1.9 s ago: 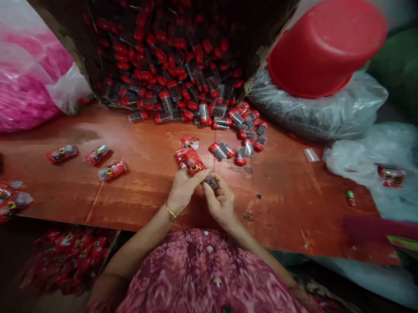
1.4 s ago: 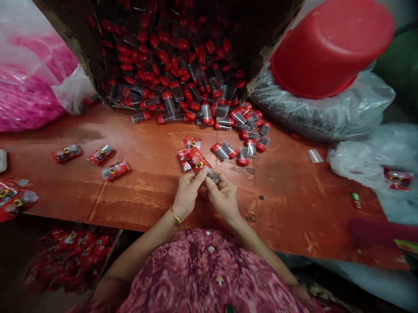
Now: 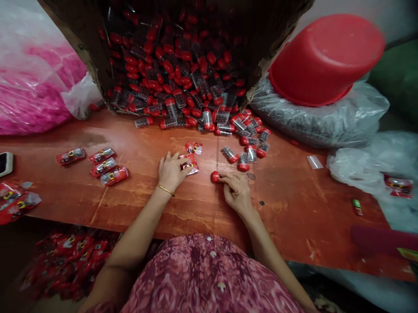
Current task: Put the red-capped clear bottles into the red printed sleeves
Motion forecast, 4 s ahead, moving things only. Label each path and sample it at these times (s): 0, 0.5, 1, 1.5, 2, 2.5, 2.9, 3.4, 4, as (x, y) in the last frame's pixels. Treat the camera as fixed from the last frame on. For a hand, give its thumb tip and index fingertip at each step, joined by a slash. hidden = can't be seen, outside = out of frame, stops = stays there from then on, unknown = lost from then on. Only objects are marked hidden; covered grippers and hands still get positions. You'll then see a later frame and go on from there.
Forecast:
red-capped clear bottle: (220, 177) (225, 177) (225, 177) (225, 177) (225, 177) (227, 184) (223, 196) (218, 189) (209, 180)
red printed sleeve: (189, 164) (193, 161) (192, 174) (199, 174) (198, 177) (195, 171) (201, 175) (199, 175) (197, 166)
left hand: (192, 167)/(192, 160) (195, 165)/(196, 160) (195, 176)/(193, 180) (202, 177)/(201, 179) (201, 177)/(200, 181) (196, 169)/(195, 173) (201, 175)/(202, 178) (208, 181)/(204, 177) (204, 171)/(203, 171)
right hand: (228, 183)/(217, 181) (200, 172)/(199, 166) (198, 179)/(192, 187) (206, 176)/(205, 189) (208, 177)/(206, 192) (224, 187)/(227, 187) (217, 197)/(220, 197) (213, 190)/(216, 190) (214, 185)/(212, 184)

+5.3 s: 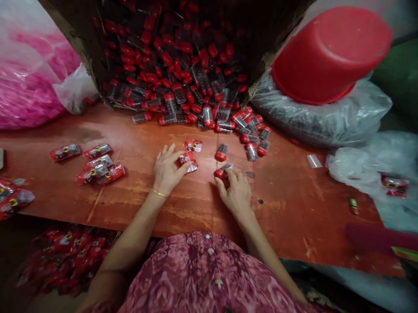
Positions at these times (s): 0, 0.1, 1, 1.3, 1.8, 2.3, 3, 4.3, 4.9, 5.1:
red-capped clear bottle: (223, 171) (221, 173) (225, 171) (225, 171) hidden hidden (224, 172) (218, 189) (214, 181) (209, 176)
red printed sleeve: (188, 162) (189, 162) (194, 158) (195, 166) (192, 159) (200, 156) (194, 163) (198, 171) (198, 168) (197, 164)
red printed sleeve: hidden hidden hidden hidden (215, 156) (215, 159) (203, 155) stops
left hand: (193, 164)/(187, 154) (194, 168)/(191, 158) (195, 159)/(194, 155) (199, 168)/(198, 171) (197, 163)/(193, 170) (196, 155)/(196, 156) (195, 162)/(194, 161) (199, 166)/(198, 170) (209, 174)/(200, 167) (207, 171)/(200, 164)
right hand: (217, 178)/(223, 171) (215, 180)/(218, 174) (204, 164)/(201, 174) (201, 170)/(202, 183) (219, 161)/(213, 171) (217, 162)/(214, 169) (230, 171)/(226, 164) (218, 196)/(210, 186) (212, 188)/(210, 177) (209, 186)/(211, 170)

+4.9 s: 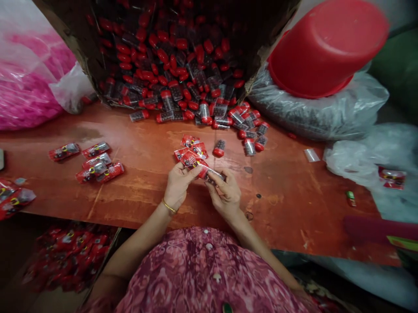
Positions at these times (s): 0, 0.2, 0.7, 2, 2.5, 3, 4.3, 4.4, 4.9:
red-capped clear bottle: (210, 174) (205, 170) (204, 166) (115, 140) stops
red printed sleeve: (194, 162) (193, 158) (197, 159) (116, 140) stops
red-capped clear bottle: (219, 149) (219, 149) (219, 149) (219, 149) (219, 149) (219, 149) (213, 189) (215, 187) (211, 192)
red printed sleeve: (200, 150) (200, 150) (200, 150) (206, 150) (205, 169) (195, 169) stops
left hand: (206, 168)/(197, 163) (204, 165)/(197, 159) (207, 168)/(204, 165) (193, 160)/(186, 149) (206, 169)/(203, 170) (204, 171)/(201, 173) (202, 167)/(199, 175) (204, 171)/(200, 176) (202, 166)/(199, 173)
right hand: (210, 182)/(207, 171) (206, 181)/(208, 165) (204, 174)/(209, 172) (206, 155)/(206, 158) (194, 178)/(197, 177) (199, 174)/(197, 181) (211, 193)/(208, 196) (213, 191)/(210, 194) (209, 196)/(209, 202)

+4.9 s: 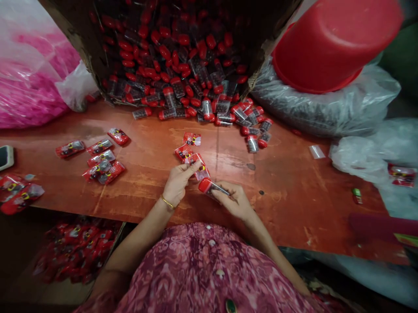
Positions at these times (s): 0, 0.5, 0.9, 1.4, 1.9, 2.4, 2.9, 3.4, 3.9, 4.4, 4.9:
red-capped clear bottle: (213, 188) (212, 189) (217, 183) (212, 190) (215, 189) (212, 190) (215, 183) (208, 178) (210, 176) (192, 169) (124, 172)
red printed sleeve: (199, 167) (198, 167) (197, 168) (195, 167) (193, 167) (196, 171) (199, 168) (196, 166) (199, 165) (186, 167) (124, 173)
left hand: (205, 161)/(202, 169) (205, 161)/(203, 170) (205, 169)/(202, 173) (201, 163)/(199, 168) (198, 164)/(197, 169) (200, 164)/(199, 172) (208, 174)/(202, 168) (208, 172)/(209, 171) (212, 170)/(213, 171) (198, 167)/(206, 172) (129, 153)/(147, 153)
right hand: (211, 192)/(212, 197) (209, 193)/(212, 197) (214, 186)/(214, 191) (210, 193)/(212, 198) (213, 191)/(214, 198) (209, 193)/(211, 199) (211, 187)/(207, 186) (210, 183)/(206, 186) (212, 182)/(208, 181) (194, 174)/(203, 181) (196, 138)/(197, 136)

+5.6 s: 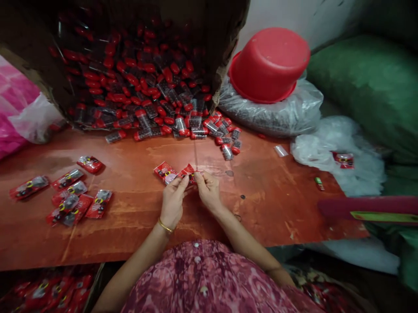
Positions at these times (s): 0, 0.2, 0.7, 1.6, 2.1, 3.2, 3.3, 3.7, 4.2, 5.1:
red-capped clear bottle: (227, 151) (227, 151) (217, 165) (201, 196) (200, 191) (184, 185) (186, 184) (179, 182) (172, 178) (87, 185)
red printed sleeve: (186, 173) (186, 171) (183, 172) (181, 180) (183, 180) (170, 176) (174, 172) (170, 176) (166, 174) (86, 187)
red-capped clear bottle: (236, 147) (236, 147) (236, 147) (236, 147) (236, 147) (236, 147) (236, 147) (236, 147) (236, 147) (196, 175)
left hand: (191, 177)/(191, 177) (188, 173)/(186, 174) (181, 172)/(180, 173) (178, 179)/(179, 181) (181, 178)/(182, 177) (184, 178)/(185, 178) (187, 179)/(188, 181) (182, 181)/(189, 186) (168, 175)/(175, 179) (167, 172)/(167, 171)
right hand: (194, 174)/(195, 187) (198, 171)/(192, 179) (217, 168)/(218, 161) (205, 204)/(201, 190) (201, 199)/(199, 184) (190, 192)/(190, 190) (190, 191)/(190, 189) (185, 190)/(189, 190) (181, 178)/(187, 182) (193, 176)/(192, 171)

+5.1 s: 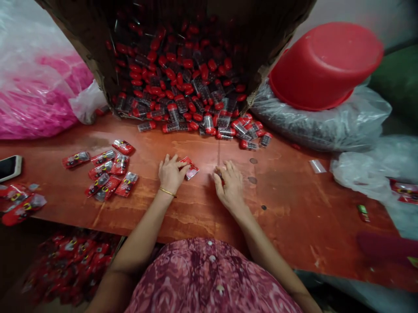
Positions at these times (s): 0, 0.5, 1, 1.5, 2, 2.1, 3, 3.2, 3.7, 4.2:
red-capped clear bottle: (218, 174) (223, 176) (223, 181) (224, 187) (220, 194) (218, 193) (211, 188) (208, 183) (207, 181) (205, 180)
red printed sleeve: (188, 168) (195, 163) (189, 168) (194, 173) (200, 178) (200, 178) (199, 173) (200, 171) (193, 170) (197, 172)
left hand: (189, 166)/(189, 165) (195, 169)/(187, 157) (189, 169)/(189, 170) (194, 169)/(195, 173) (203, 178)/(202, 178) (203, 177)/(202, 177) (207, 180)/(203, 174) (209, 182)/(204, 177) (207, 176)/(203, 174) (210, 178)/(208, 178)
right hand: (215, 175)/(214, 169) (202, 167)/(198, 175) (210, 176)/(200, 171) (228, 191)/(220, 188) (225, 192)/(218, 196) (223, 192)/(217, 197) (219, 191)/(209, 186) (217, 188)/(210, 184) (211, 184)/(206, 184) (212, 184)/(210, 181)

